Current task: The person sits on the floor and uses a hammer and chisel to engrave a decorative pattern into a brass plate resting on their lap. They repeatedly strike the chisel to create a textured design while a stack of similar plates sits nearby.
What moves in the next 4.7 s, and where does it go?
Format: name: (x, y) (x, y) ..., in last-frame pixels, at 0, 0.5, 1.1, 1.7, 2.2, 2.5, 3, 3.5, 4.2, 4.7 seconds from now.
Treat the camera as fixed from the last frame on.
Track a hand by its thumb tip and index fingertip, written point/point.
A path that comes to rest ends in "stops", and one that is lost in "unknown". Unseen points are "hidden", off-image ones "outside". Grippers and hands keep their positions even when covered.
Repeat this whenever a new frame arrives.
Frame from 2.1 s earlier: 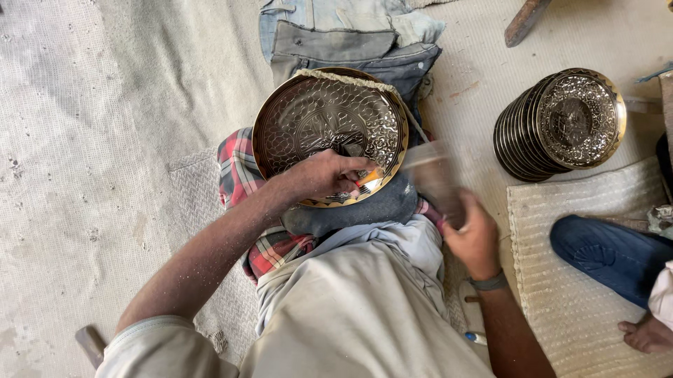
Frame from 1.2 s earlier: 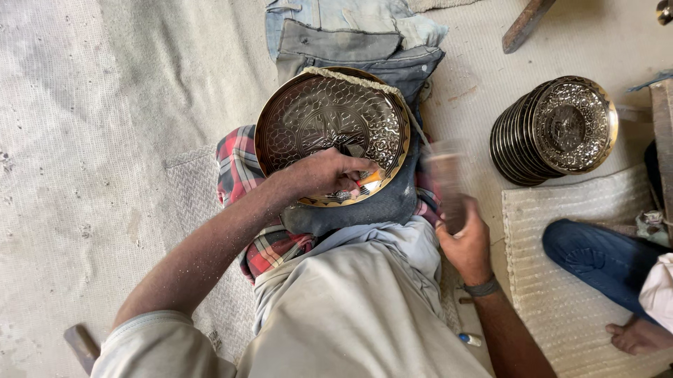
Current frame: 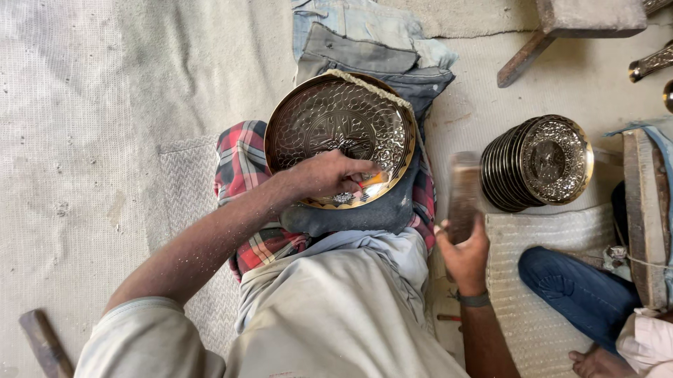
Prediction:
wooden striking stick (mallet): (463, 205) (454, 204) (433, 206) (536, 195) (424, 165) (432, 156) (432, 155) (440, 170) (441, 172) (438, 194)
small orange-handled chisel: (368, 183) (365, 183) (367, 182) (353, 134) (340, 145) (343, 145) (344, 144) (345, 149) (351, 138) (364, 159)
left hand: (362, 195)/(381, 170) (361, 193)/(382, 170) (360, 194)/(382, 171) (353, 161)/(358, 130) (342, 158)/(341, 129) (345, 160)/(342, 130) (347, 160)/(346, 130) (346, 159)/(348, 127) (352, 160)/(357, 128) (358, 172)/(380, 145)
right hand: (437, 226)/(455, 207) (434, 232)/(450, 203) (435, 231)/(449, 205) (461, 208)/(492, 193) (438, 193)/(447, 150) (451, 190)/(445, 138) (449, 191)/(449, 142) (451, 193)/(452, 146) (439, 213)/(464, 163) (438, 223)/(464, 186)

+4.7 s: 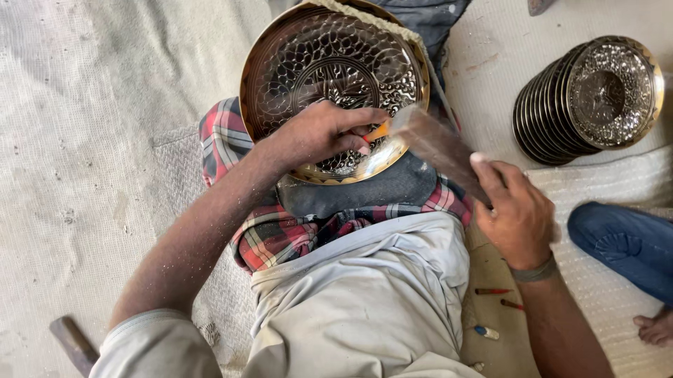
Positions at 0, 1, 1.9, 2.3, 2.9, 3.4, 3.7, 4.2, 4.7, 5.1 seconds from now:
wooden striking stick (mallet): (463, 166) (476, 168) (496, 158) (482, 153) (498, 151) (460, 151) (478, 152) (480, 156) (470, 165) (454, 146)
left hand: (369, 151)/(391, 116) (371, 151)/(397, 117) (368, 152)/(390, 120) (367, 147)/(382, 111) (365, 159)/(384, 126) (367, 157)/(382, 121) (366, 154)/(383, 123) (368, 153)/(386, 123) (368, 156)/(389, 124) (363, 149)/(377, 116)
right hand: (465, 199)/(494, 153) (472, 204)/(505, 155) (475, 199)/(491, 152) (476, 196)/(504, 143) (469, 200)/(481, 151) (473, 188)/(497, 141) (483, 199)/(488, 144) (479, 201)/(495, 146) (477, 206)/(501, 155) (460, 193)/(482, 136)

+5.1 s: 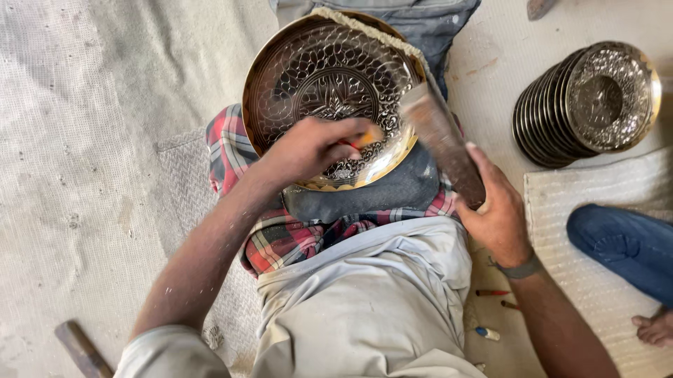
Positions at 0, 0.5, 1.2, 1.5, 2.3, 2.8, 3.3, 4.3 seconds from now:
wooden striking stick (mallet): (452, 153) (421, 56) (388, 91) (391, 96) (419, 116) (401, 75) (421, 93) (426, 114)
small orange-handled chisel: (362, 141) (305, 128) (312, 148) (312, 145) (314, 146) (312, 145) (328, 139) (332, 136)
left hand: (363, 155)/(377, 123) (319, 144)/(298, 114) (325, 160)/(304, 135) (324, 157)/(303, 132) (323, 158)/(304, 130) (323, 156)/(301, 130) (333, 154)/(328, 123) (333, 153)/(332, 121)
right hand: (457, 199)/(479, 145) (418, 115)/(441, 46) (427, 113)/(382, 73) (435, 131)/(393, 77) (440, 135)/(392, 85) (422, 121)/(411, 48) (442, 139)/(442, 64) (444, 169)/(430, 107)

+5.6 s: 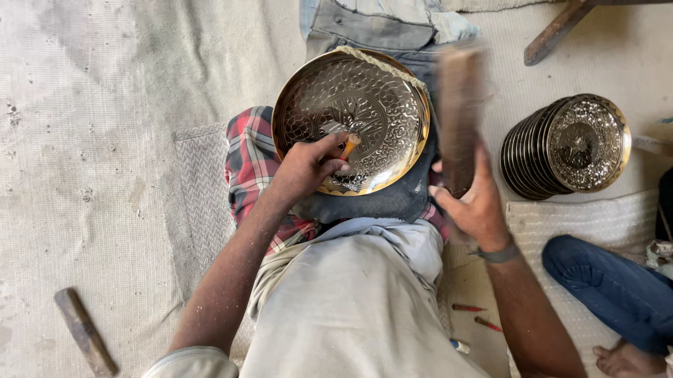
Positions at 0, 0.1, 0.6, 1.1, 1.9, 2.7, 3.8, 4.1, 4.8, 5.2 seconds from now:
wooden striking stick (mallet): (459, 131) (428, 165) (435, 154) (429, 171) (429, 177) (440, 147) (436, 161) (433, 184) (496, 94) (442, 155)
right hand: (435, 189)/(456, 131) (441, 191)/(449, 135) (443, 206)/(437, 147) (439, 204)/(443, 145) (433, 203)/(447, 145) (437, 199)/(444, 145) (435, 206)/(440, 151) (442, 209)/(442, 157) (442, 158)/(462, 127) (452, 172)/(456, 133)

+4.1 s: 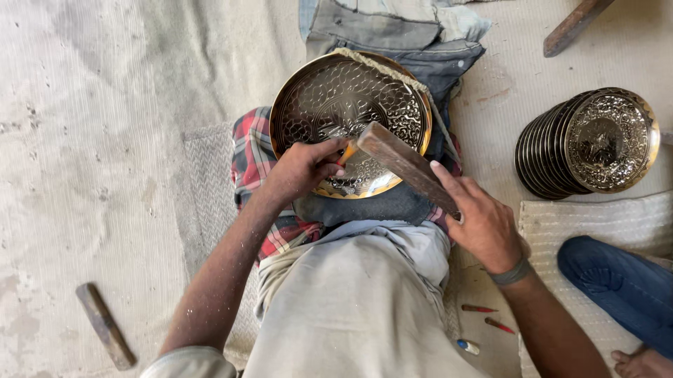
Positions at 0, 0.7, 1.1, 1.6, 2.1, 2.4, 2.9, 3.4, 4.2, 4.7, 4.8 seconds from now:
wooden striking stick (mallet): (433, 186) (497, 92) (442, 155) (464, 136) (478, 140) (442, 166) (445, 181) (461, 164) (440, 193) (435, 186) (447, 178)
small orange-handled chisel: (347, 154) (352, 153) (357, 155) (356, 154) (358, 153) (360, 157) (361, 159) (362, 161) (364, 162) (356, 154) (357, 154)
left hand: (340, 171)/(346, 139) (352, 170)/(352, 138) (352, 171)/(358, 137) (353, 171)/(358, 138) (355, 172)/(360, 139) (356, 177)/(363, 141) (357, 175)/(367, 144) (356, 176)/(370, 144) (353, 172)/(372, 146) (353, 171)/(361, 137) (353, 170)/(360, 137)
right hand: (444, 211)/(442, 158) (442, 159)/(462, 126) (453, 173)/(457, 133) (454, 186)/(461, 150) (453, 187)/(463, 151) (453, 196)/(463, 156) (455, 205)/(460, 166) (451, 207)/(462, 170) (447, 216)/(462, 179) (437, 216)/(454, 178) (433, 211)/(453, 168)

